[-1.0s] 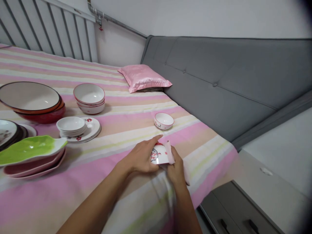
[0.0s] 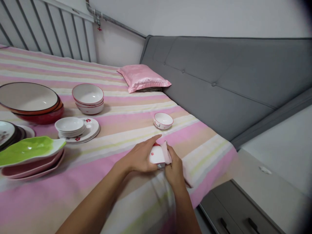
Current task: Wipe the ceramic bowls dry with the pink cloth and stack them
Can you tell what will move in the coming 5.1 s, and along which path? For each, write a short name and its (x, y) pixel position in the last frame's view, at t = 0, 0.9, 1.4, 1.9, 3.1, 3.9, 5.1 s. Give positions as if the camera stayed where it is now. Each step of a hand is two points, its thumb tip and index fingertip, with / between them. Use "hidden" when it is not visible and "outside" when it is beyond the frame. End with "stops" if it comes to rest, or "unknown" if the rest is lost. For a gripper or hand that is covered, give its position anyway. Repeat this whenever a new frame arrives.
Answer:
white bowl with red rim: (158, 155) (153, 154) (153, 152) (154, 154) (155, 150) (160, 144) (164, 143)
pink cloth: (167, 153) (161, 153) (166, 152) (164, 153) (179, 146) (165, 153) (179, 162)
left hand: (157, 166)/(162, 136) (152, 166)/(160, 135) (147, 160)/(157, 134) (153, 164)/(161, 138) (147, 142)/(149, 141) (149, 141)/(151, 138) (156, 149)/(159, 142)
right hand: (167, 164)/(163, 143) (165, 165)/(160, 144) (163, 161)/(162, 142) (170, 162)/(163, 143) (178, 146)/(174, 145) (151, 157)/(147, 148) (153, 167)/(158, 142)

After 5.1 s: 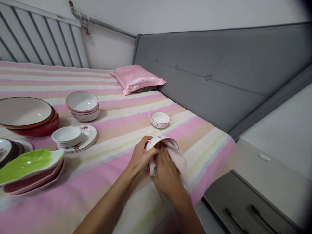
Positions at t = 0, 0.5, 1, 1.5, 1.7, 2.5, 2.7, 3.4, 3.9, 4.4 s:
white bowl with red rim: (161, 144) (157, 143) (139, 137) (136, 135) (137, 133) (157, 119) (160, 117) stops
pink cloth: (176, 161) (168, 163) (153, 157) (145, 158) (145, 158) (145, 158) (145, 158) (135, 169) outside outside
left hand: (154, 151)/(157, 143) (148, 145)/(150, 138) (130, 134)/(129, 133) (123, 133)/(126, 133) (122, 130)/(123, 129) (117, 128)/(123, 131) (119, 128)/(124, 131) (133, 143)/(131, 142) (65, 141)/(63, 131) (14, 126)/(16, 120)
right hand: (154, 168)/(156, 143) (144, 172)/(141, 153) (154, 164)/(157, 144) (146, 136)/(148, 150) (145, 138)/(145, 147) unknown

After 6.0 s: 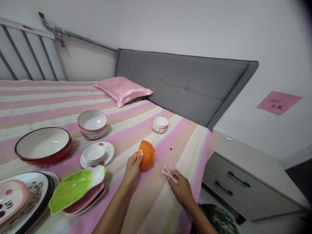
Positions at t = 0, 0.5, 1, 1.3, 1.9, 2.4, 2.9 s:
pink cloth: (169, 173) (166, 171) (163, 169) (156, 162) (131, 131) (124, 136) (115, 149)
orange bowl with white inside: (146, 155) (142, 157) (135, 156) (130, 154) (129, 155) (131, 156) hidden
left hand: (144, 152)/(146, 157) (139, 151)/(143, 152) (126, 148)/(128, 148) (122, 147)/(125, 146) (121, 147)/(125, 147) (124, 149)/(128, 149) (121, 155)/(124, 155)

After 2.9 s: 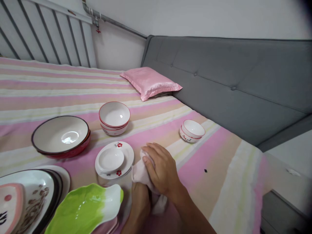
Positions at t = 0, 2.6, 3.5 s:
pink cloth: (145, 177) (165, 194) (167, 195)
orange bowl with white inside: hidden (150, 175) (155, 162)
left hand: (144, 168)/(147, 167) (147, 159)/(154, 161) (142, 158)/(147, 153)
right hand: (146, 157)/(141, 149) (149, 156)/(142, 147) (166, 144)/(154, 151)

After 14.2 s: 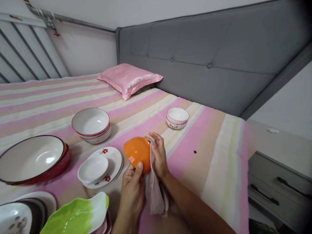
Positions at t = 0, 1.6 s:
pink cloth: (156, 190) (135, 165)
left hand: (143, 161)/(141, 153) (148, 170)/(147, 165)
right hand: (154, 144)/(153, 134) (129, 173)/(123, 163)

